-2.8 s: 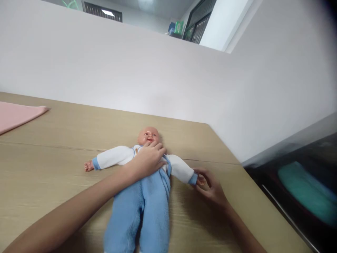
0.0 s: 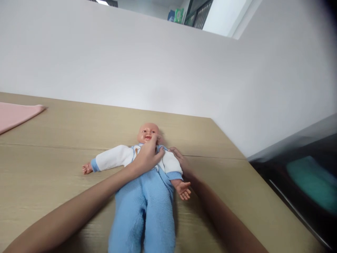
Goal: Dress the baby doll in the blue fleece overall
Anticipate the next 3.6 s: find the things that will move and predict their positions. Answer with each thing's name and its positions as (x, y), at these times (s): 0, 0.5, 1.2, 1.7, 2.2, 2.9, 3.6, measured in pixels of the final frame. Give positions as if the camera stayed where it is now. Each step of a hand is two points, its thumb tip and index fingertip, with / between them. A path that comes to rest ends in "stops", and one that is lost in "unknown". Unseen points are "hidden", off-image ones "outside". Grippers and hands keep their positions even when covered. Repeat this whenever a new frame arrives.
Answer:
left hand: (161, 148)/(162, 142) (156, 147)/(161, 145) (161, 151)/(160, 148) (125, 170)/(122, 176) (125, 179)/(126, 180) (121, 167)/(119, 169) (172, 174)/(174, 156)

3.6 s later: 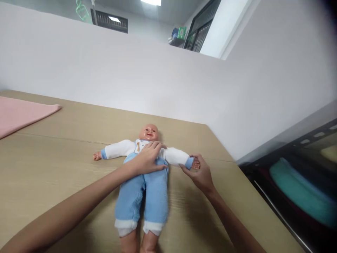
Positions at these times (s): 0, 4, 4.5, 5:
baby doll in white top: (147, 159) (118, 143) hidden hidden
blue fleece overall: (145, 181) (100, 171) hidden hidden
right hand: (180, 163)/(186, 157) (131, 165)/(133, 165) (146, 159)/(147, 158) (159, 170)/(160, 170)

